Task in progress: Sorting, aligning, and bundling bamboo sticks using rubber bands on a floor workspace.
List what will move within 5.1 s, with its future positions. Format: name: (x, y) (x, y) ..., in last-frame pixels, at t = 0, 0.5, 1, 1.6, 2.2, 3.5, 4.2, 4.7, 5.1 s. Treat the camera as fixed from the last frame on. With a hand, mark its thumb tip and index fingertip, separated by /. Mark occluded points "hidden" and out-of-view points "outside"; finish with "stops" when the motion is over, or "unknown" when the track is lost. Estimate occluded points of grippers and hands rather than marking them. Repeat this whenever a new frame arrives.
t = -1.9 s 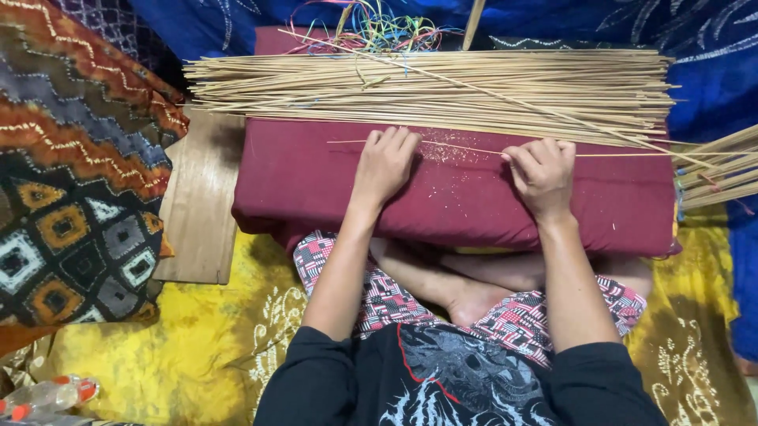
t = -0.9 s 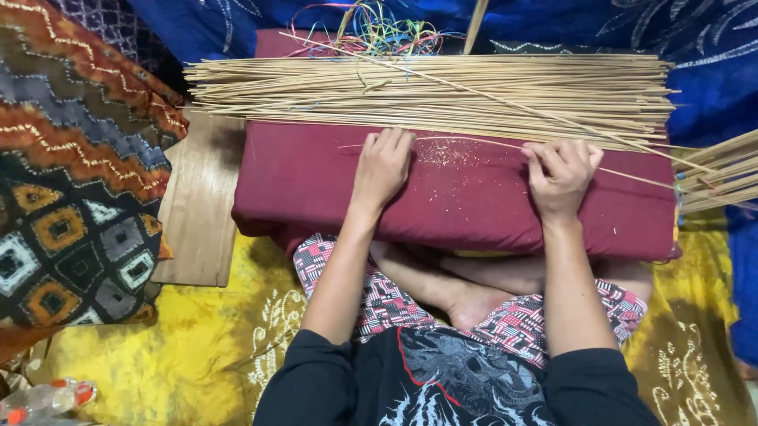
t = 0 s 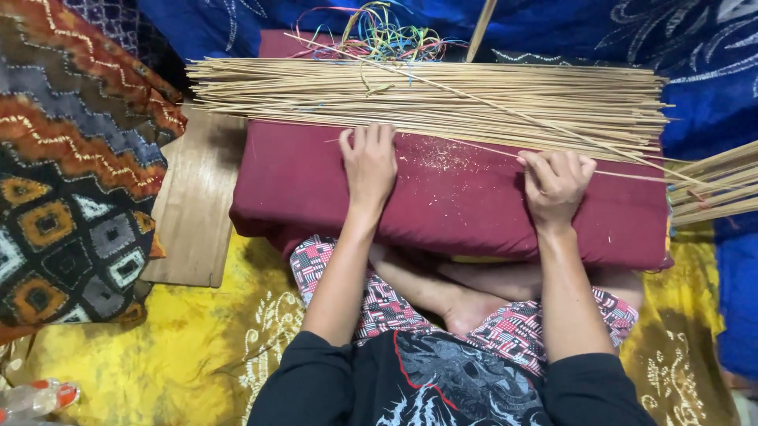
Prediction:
thin bamboo stick: (553, 166) (553, 156) (553, 160) (515, 155) (456, 136) (330, 135) (322, 131) (333, 135) (332, 134)
left hand: (389, 138)/(390, 134) (382, 135)/(385, 131) (389, 139)/(395, 134) (406, 141)/(408, 141) (396, 136)/(399, 134) (406, 140)/(409, 139) (414, 143)/(415, 141) (406, 137)/(406, 136) (413, 141)/(410, 140)
right hand: (524, 153)/(524, 154) (544, 145)/(546, 150) (533, 151)/(528, 153) (521, 158)/(527, 158) (535, 147)/(544, 150) (510, 162)/(512, 162) (506, 164)/(505, 163) (520, 154)/(519, 157) (519, 157)/(518, 162)

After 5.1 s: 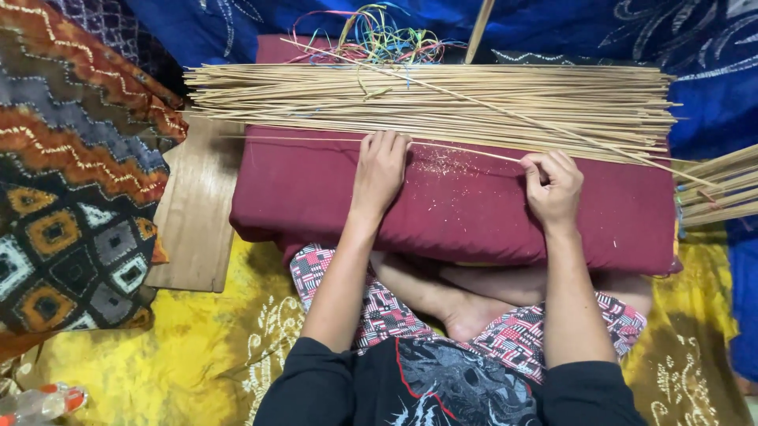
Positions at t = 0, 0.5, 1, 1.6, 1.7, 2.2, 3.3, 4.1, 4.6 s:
thin bamboo stick: (332, 140) (328, 140) (326, 136) (323, 141) (321, 136) (316, 138) (309, 142) stops
left hand: (412, 145)/(410, 144) (415, 146)/(412, 146) (420, 148)/(416, 147) (421, 150)/(418, 147) (424, 152)/(419, 149) (429, 158)/(418, 154) (429, 148)/(428, 147) (442, 153)/(442, 152) (448, 155)/(445, 154)
right hand: (520, 159)/(519, 165) (512, 163)/(510, 168) (510, 164)/(508, 170) (513, 163)/(511, 170) (512, 163)/(510, 170) (513, 162)/(511, 169) (502, 146)/(505, 151) (495, 152)/(498, 153) (488, 156)/(491, 156)

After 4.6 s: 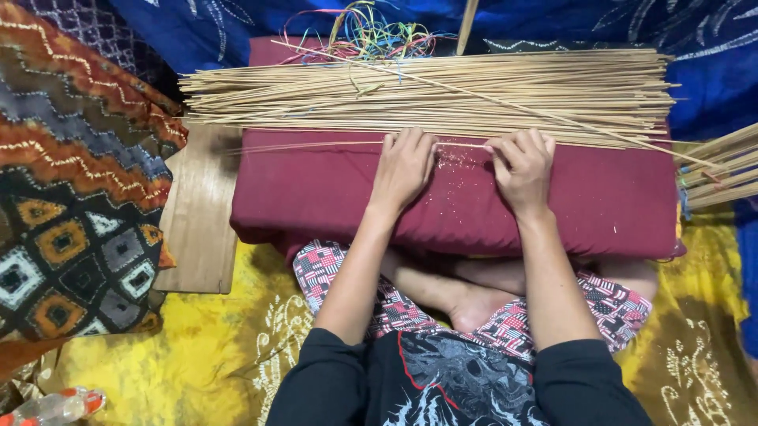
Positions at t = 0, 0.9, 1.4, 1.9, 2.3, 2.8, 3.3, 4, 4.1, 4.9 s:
thin bamboo stick: (306, 144) (298, 148) (292, 157) (291, 154) (291, 152) (282, 141) (282, 148) (285, 148) (285, 148) (284, 141)
left hand: (441, 147)/(438, 146) (430, 142)/(435, 136) (446, 148)/(445, 144) (446, 149)/(444, 147) (446, 150)/(445, 147) (458, 155)/(453, 152) stops
right hand: (482, 146)/(484, 147) (481, 146)/(484, 143) (492, 141)/(492, 140) (485, 147)/(483, 148) (485, 148)/(484, 149) (471, 156)/(471, 156) (479, 151)/(476, 158) (484, 150)/(482, 151) stops

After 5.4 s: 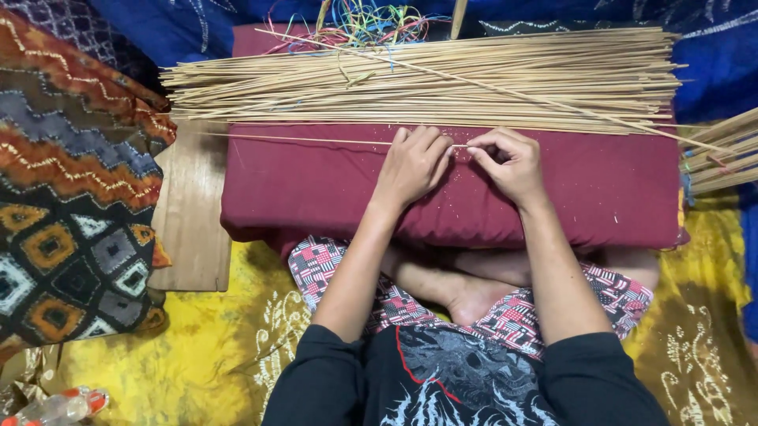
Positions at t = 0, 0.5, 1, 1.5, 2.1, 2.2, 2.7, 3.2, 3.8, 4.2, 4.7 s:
thin bamboo stick: (270, 138) (266, 130) (259, 128) (269, 151) (261, 152) (261, 150) (262, 151) (263, 145) (297, 134) (405, 185) (407, 97)
left hand: (451, 148)/(449, 145) (456, 150)/(448, 147) (455, 150)/(448, 147) (434, 137)/(441, 130) (461, 154)/(454, 152) (461, 155)/(453, 154) (459, 156)/(449, 155) (464, 159)/(454, 157) (502, 168)/(509, 158) (462, 169)/(441, 177) outside
right hand: (470, 149)/(470, 146) (466, 153)/(464, 150) (466, 150)/(467, 148) (491, 138)/(492, 135) (467, 154)/(467, 150) (468, 154)/(467, 150) (469, 155)/(468, 152) (470, 152)/(471, 154) (480, 154)/(469, 127) (477, 140)/(511, 87) (564, 51)/(554, 62)

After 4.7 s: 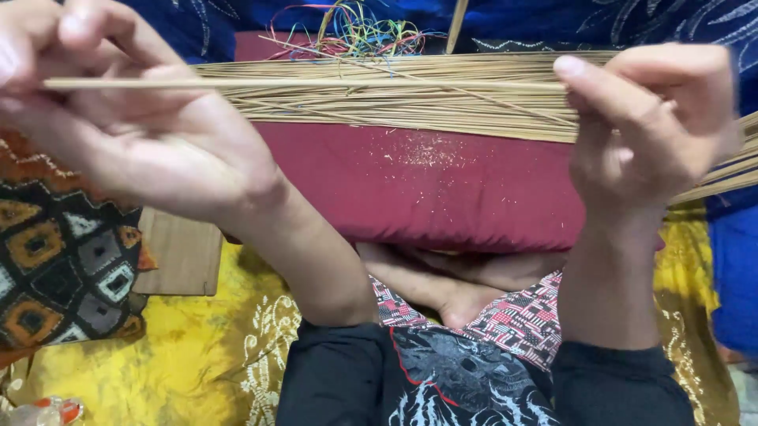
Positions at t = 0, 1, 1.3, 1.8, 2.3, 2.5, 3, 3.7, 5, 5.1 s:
thin bamboo stick: (438, 85) (565, 150) (569, 142) (569, 137) (571, 133) (570, 133) (567, 132) (562, 136) (498, 106) (466, 124)
left hand: (34, 102)/(8, 70) (405, 157)/(416, 163) (403, 159)/(418, 168) (404, 163)/(420, 172) (406, 166)/(419, 174) (401, 155)/(414, 161) (398, 152)/(410, 156) (401, 148)/(407, 149) (403, 159)/(407, 157) (375, 151)/(374, 148)
right hand: (569, 55)/(565, 62) (459, 151)/(460, 149) (457, 153)/(458, 152) (458, 151)/(458, 151) (454, 153)/(456, 152) (461, 145)/(468, 135) (466, 144)/(470, 143) (464, 146)/(466, 141) (692, 40)/(694, 29) (685, 78)/(687, 66)

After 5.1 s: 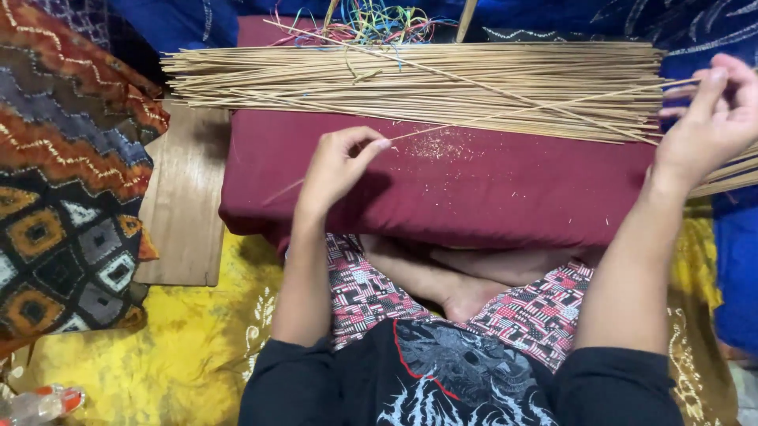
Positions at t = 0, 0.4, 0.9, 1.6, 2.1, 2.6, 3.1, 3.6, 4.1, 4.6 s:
thin bamboo stick: (480, 120) (452, 158) (465, 162) stops
thin bamboo stick: (484, 86) (484, 86) (487, 86) (281, 102) (276, 87) (287, 127) (298, 135) (301, 119) (309, 128) (316, 127)
left hand: (382, 145)/(381, 142) (327, 161)/(339, 151) (328, 169)/(335, 149) (375, 115)/(384, 112) (457, 145)/(471, 128) (458, 148)/(452, 145) (448, 145)/(443, 143) (457, 146)/(450, 145) (449, 142)/(445, 141) (439, 139)/(439, 136)
right hand: (713, 73)/(717, 60) (566, 173)/(570, 165) (580, 120)/(581, 117) (499, 132)/(499, 131) (473, 149)/(473, 147) (472, 150)/(471, 148) (487, 142)/(483, 142) (475, 146)/(473, 150) (480, 140)/(479, 141) (490, 134)/(490, 137)

